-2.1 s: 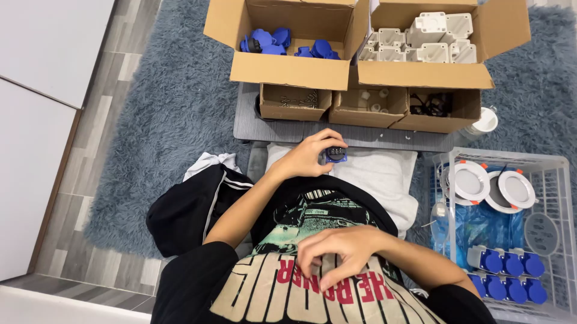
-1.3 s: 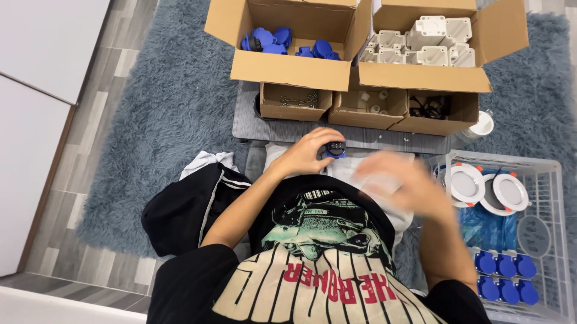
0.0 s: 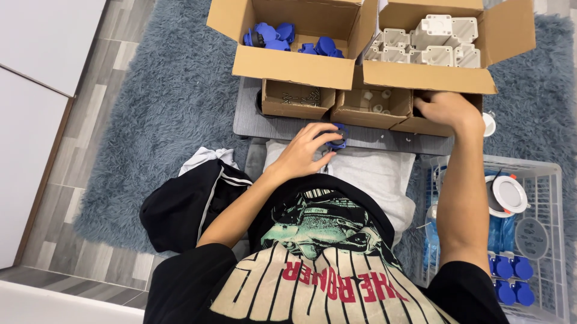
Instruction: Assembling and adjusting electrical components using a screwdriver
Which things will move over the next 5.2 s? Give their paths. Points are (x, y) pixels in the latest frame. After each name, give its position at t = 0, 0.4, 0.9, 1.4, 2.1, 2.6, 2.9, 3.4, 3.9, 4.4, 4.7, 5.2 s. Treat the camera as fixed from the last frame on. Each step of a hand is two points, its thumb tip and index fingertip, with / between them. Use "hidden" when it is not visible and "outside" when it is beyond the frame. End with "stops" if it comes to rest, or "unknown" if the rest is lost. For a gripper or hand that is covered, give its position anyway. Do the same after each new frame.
black rubber gasket: hidden hidden (436, 110) (387, 130) (358, 137) (345, 140) (345, 142) (339, 134) stops
left hand: (332, 155)/(339, 138) (314, 227)/(333, 214) (289, 263)/(310, 269) (308, 259)/(311, 259) (326, 155)/(327, 146) (338, 151)/(342, 149) (334, 149)/(337, 152) (329, 141)/(331, 143) (328, 137)/(330, 138) (330, 138)/(332, 139) (330, 139)/(331, 140) (332, 146)/(330, 143)
right hand: (420, 102)/(421, 98) (433, 111)/(430, 105) (445, 115)/(446, 102) (398, 135)/(402, 125) (369, 143)/(373, 138) (356, 146)/(363, 136) (349, 153)/(356, 142) (346, 144)/(349, 142) stops

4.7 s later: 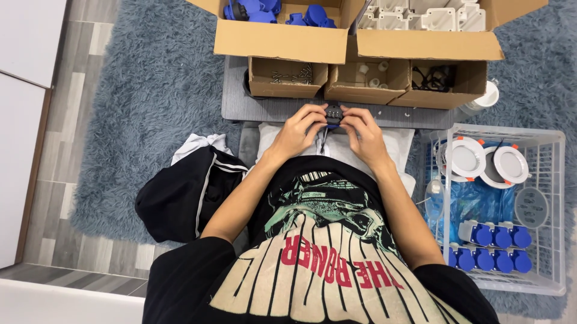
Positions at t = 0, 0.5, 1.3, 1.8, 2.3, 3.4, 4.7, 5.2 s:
left hand: (324, 121)/(325, 122) (326, 128)/(325, 125) (332, 129)/(320, 110) (331, 130)/(320, 109) (331, 130)/(320, 109) (330, 131)/(320, 108) (333, 136)/(332, 106) (335, 134)/(330, 106)
right hand: (342, 121)/(341, 121) (342, 124)/(341, 123) (340, 127)/(339, 126) (341, 127)/(340, 126) (340, 127)/(340, 126) (355, 270)/(342, 265) (353, 113)/(351, 108) (349, 110)/(351, 107)

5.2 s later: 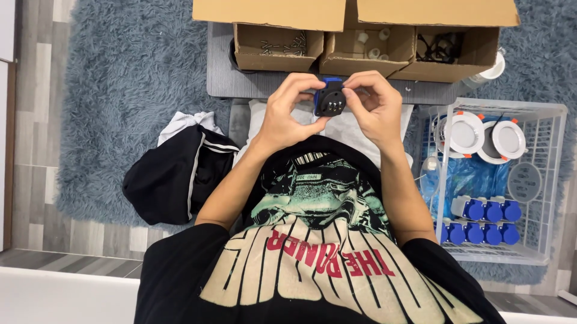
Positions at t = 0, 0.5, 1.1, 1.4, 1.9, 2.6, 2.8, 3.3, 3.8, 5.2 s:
blue socket with flip lid and black terminal core: (330, 97) (331, 99) (325, 101) (323, 96) (309, 92) (302, 92) (299, 90) (298, 91) (310, 115) (320, 129)
black rubber gasket: (330, 98) (331, 100) (325, 102) (324, 98) (311, 92) (304, 92) (301, 90) (300, 91) hidden hidden
white plastic socket housing: outside outside outside outside outside outside outside (401, 58) (333, 123) (322, 114)
left hand: (329, 116)/(324, 84) (320, 101)/(324, 89) (314, 101)/(316, 79) (316, 104)/(324, 69) (309, 109)/(302, 70) (304, 113)/(299, 73) (301, 109)/(295, 71) (303, 109)/(292, 67) (322, 138)/(309, 96) (331, 137)/(330, 98)
right hand: (345, 88)/(348, 85) (345, 92)/(349, 84) (341, 93)/(343, 86) (340, 88)/(342, 81) outside outside outside (418, 57)/(413, 51) (326, 145)/(342, 104) (320, 140)/(334, 110)

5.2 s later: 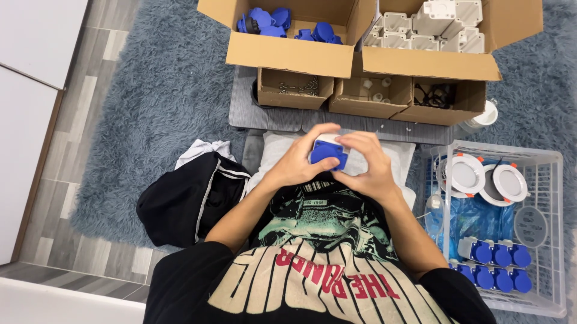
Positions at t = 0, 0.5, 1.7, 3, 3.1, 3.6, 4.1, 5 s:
blue socket with flip lid and black terminal core: (328, 156) (316, 160) (309, 144) (296, 138) stops
white plastic socket housing: (330, 142) (326, 152) (324, 143) (316, 136) (316, 137) (313, 137) stops
small white threaded cap: hidden hidden hidden hidden hidden hidden (364, 88) (324, 138)
left hand: (338, 164)/(337, 129) (327, 171)/(330, 142) (319, 147)/(322, 127) (304, 132)/(310, 120) (302, 135)/(309, 122) (302, 136)/(307, 123) (299, 128)/(306, 120) (303, 131)/(307, 120)
right hand: (328, 166)/(341, 140) (383, 291)/(360, 278) outside/(423, 289) (359, 160)/(352, 155) (362, 107)/(360, 99) (361, 75)/(368, 87) (364, 86)/(357, 83) (326, 142)/(324, 133)

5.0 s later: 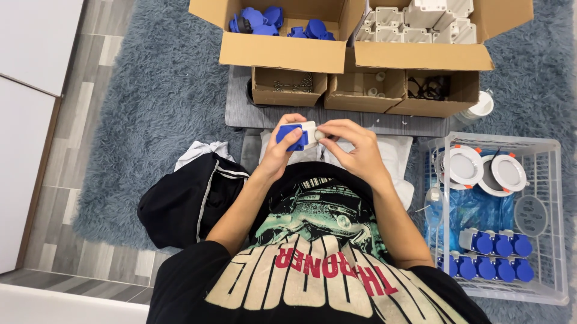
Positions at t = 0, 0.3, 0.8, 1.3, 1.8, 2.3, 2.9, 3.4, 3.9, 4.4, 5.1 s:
blue socket with flip lid and black terminal core: (291, 138) (291, 139) (297, 146) (314, 160) (326, 171) (343, 186) (309, 150) (319, 162) (325, 172) (328, 187) (326, 173)
white plastic socket housing: (307, 133) (306, 134) (305, 135) (316, 145) (333, 156) (345, 168) (315, 137) (321, 145) (327, 155) (329, 168) (328, 155)
small white threaded cap: (319, 135) (317, 135) (320, 141) (331, 146) hidden hidden (330, 140) (338, 146) hidden hidden hidden
left hand: (298, 129)/(303, 119) (302, 134)/(302, 121) (314, 149)/(306, 127) (333, 164)/(318, 137) (344, 182)/(337, 152) (359, 190)/(351, 164) (328, 156)/(317, 132) (339, 167)/(323, 139) (342, 179)/(330, 147) (343, 186)/(338, 164) (340, 181)/(334, 149)
right hand: (321, 139)/(320, 131) (318, 141)/(318, 135) (319, 148)/(323, 139) (328, 146)/(332, 141) (369, 125)/(342, 127) (381, 126)/(361, 147) (331, 152)/(332, 143) (335, 148)/(336, 142) (341, 154)/(342, 149) (346, 151)/(345, 161) (354, 152)/(340, 146)

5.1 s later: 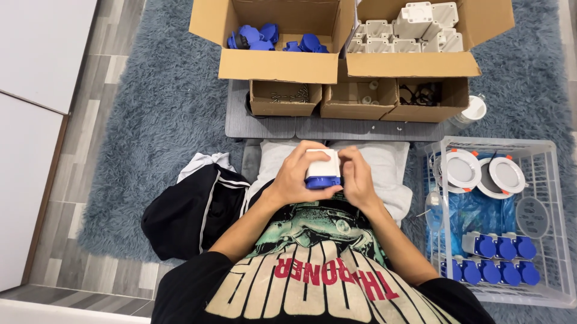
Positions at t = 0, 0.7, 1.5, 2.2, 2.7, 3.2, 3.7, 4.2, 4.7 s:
blue socket with flip lid and black terminal core: (323, 182) (310, 151) (324, 130) stops
white plastic socket housing: (324, 164) (314, 140) (319, 138) stops
left hand: (337, 189)/(329, 158) (328, 156)/(319, 133) (332, 142)/(323, 117) (334, 143)/(323, 120) (335, 141)/(320, 120) (336, 144)/(318, 119) (334, 148)/(329, 120) stops
right hand: (350, 160)/(336, 155) (333, 156)/(327, 172) outside outside outside (319, 202)/(335, 193) (334, 172)/(328, 163) (321, 171)/(318, 169) (345, 166)/(339, 165)

